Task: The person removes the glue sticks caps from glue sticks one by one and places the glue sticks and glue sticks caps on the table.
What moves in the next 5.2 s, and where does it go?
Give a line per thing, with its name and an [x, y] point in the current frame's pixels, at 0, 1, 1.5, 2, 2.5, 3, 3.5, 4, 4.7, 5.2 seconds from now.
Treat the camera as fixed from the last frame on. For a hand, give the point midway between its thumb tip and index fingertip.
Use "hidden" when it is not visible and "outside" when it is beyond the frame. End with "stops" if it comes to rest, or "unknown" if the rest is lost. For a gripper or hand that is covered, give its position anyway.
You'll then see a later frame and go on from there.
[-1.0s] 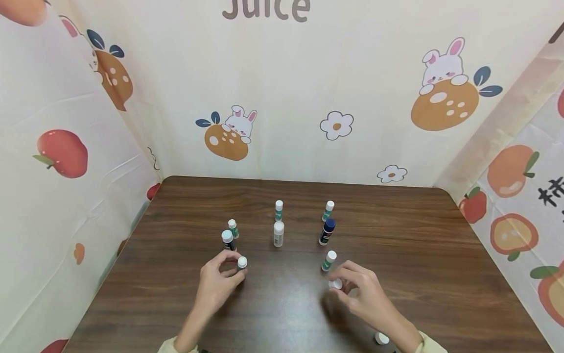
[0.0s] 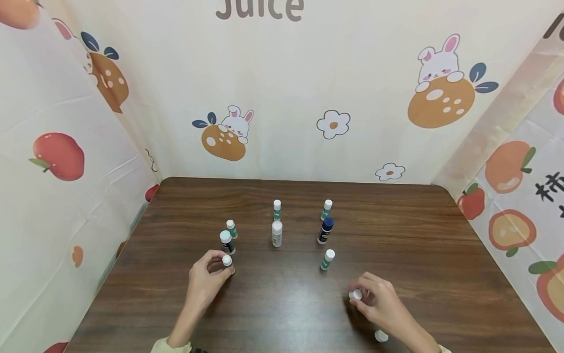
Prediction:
white glue stick cap: [355, 295] [366, 306] stops
left hand: [228, 265] [226, 262] [235, 258] [250, 254] [273, 258] [290, 260] [302, 263] [313, 264] [325, 262] [331, 262]
right hand: [352, 301] [362, 312] [363, 314] [367, 303] [369, 299] [367, 298] [368, 297] [365, 293] [355, 279] [349, 274]

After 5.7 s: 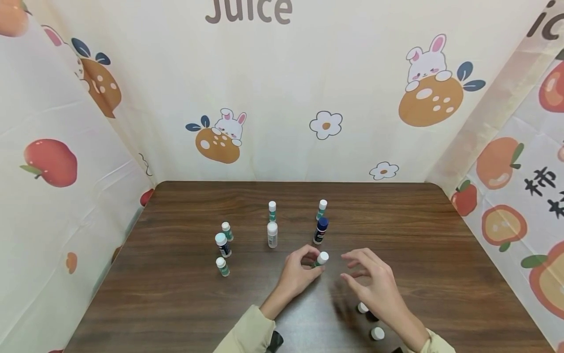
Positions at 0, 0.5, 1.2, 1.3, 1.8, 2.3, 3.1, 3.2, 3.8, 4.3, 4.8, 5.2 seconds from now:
green glue stick: [320, 261] [317, 265] [314, 270] [315, 270] [312, 270] [310, 270] [302, 270] [299, 270] [283, 274] [263, 280] [246, 284] [232, 286]
white glue stick cap: [323, 257] [322, 261] [327, 266] [327, 266] [328, 268] [327, 269] [335, 268] [336, 269] [348, 272] [357, 274] [363, 276] [370, 281]
left hand: [323, 265] [321, 269] [322, 272] [322, 271] [322, 272] [320, 272] [306, 273] [304, 273] [285, 277] [266, 284] [248, 288] [234, 289]
right hand: [342, 270] [337, 270] [329, 270] [329, 271] [322, 274] [322, 275] [329, 273] [330, 274] [344, 277] [353, 279] [360, 281] [367, 285]

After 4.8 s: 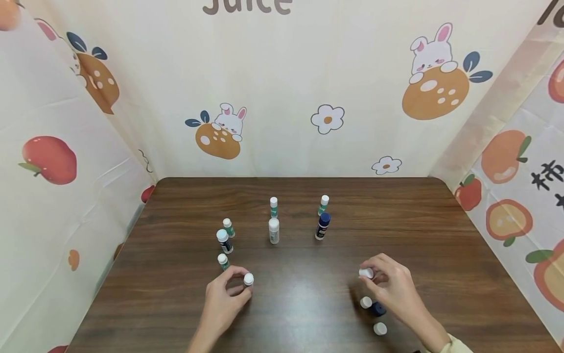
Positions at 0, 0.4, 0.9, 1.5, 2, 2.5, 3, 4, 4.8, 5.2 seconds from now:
green glue stick: [248, 281] [234, 283] [221, 285] stops
white glue stick cap: [366, 273] [373, 278] [377, 284] [376, 292] stops
left hand: [249, 285] [236, 286] [222, 287] [219, 287] [218, 280] [225, 274] [249, 266] [265, 253] [269, 241] [269, 237]
right hand: [363, 277] [369, 282] [374, 287] [374, 294] [374, 295] [374, 295] [374, 294] [374, 291] [357, 285] [350, 281]

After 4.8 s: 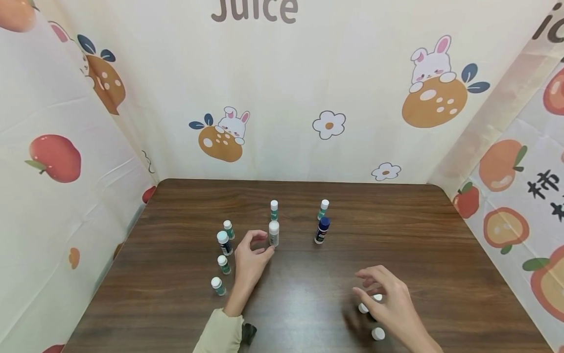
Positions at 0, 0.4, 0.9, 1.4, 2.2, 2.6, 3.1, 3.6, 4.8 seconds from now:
white glue stick: [274, 234] [274, 234] [273, 232] [273, 233] [275, 235] [280, 242] [286, 250] [290, 257] [289, 264]
clear glue stick cap: [274, 227] [274, 227] [274, 227] [273, 227] [277, 230] [285, 236] [294, 245] [302, 251] [309, 260]
left hand: [269, 243] [269, 239] [272, 236] [275, 235] [277, 239] [281, 246] [287, 256] [293, 262] [299, 266]
right hand: [356, 287] [349, 284] [339, 274] [330, 264] [323, 254] [319, 252] [313, 253] [306, 256] [300, 266]

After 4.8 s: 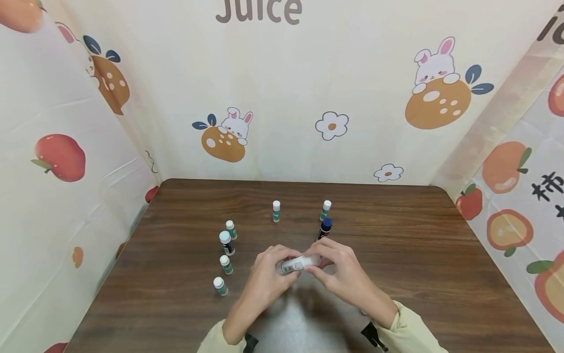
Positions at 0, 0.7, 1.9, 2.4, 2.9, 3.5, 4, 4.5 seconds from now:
white glue stick: [292, 265] [291, 262] [282, 248] [276, 242] [269, 235] [265, 228] [263, 229] [260, 228]
clear glue stick cap: [312, 261] [318, 260] [333, 264] [344, 268] [353, 273] [363, 279] [364, 285] [363, 289]
left hand: [301, 267] [294, 265] [284, 251] [279, 244] [271, 236] [265, 230] [263, 231] [260, 230]
right hand: [303, 267] [310, 266] [327, 271] [340, 274] [348, 278] [359, 284] [361, 291] [360, 296]

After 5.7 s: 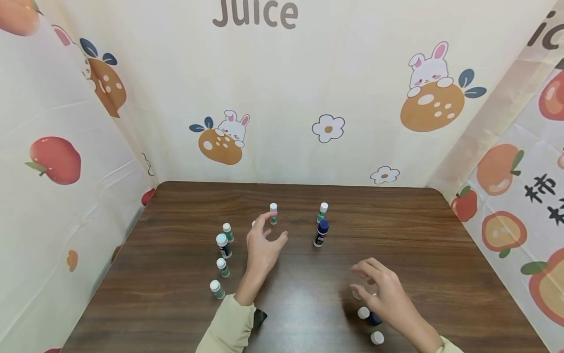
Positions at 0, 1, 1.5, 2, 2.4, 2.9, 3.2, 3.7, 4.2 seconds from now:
green glue stick with white cap: [273, 214] [273, 214] [273, 214] [275, 212] [279, 214] [285, 216] [289, 220] [293, 226] [296, 232]
left hand: [281, 224] [280, 219] [276, 214] [276, 215] [280, 215] [287, 217] [291, 221] [296, 227] [298, 235]
right hand: [352, 283] [338, 274] [337, 271] [333, 262] [325, 253] [324, 243] [324, 238] [315, 231] [305, 234]

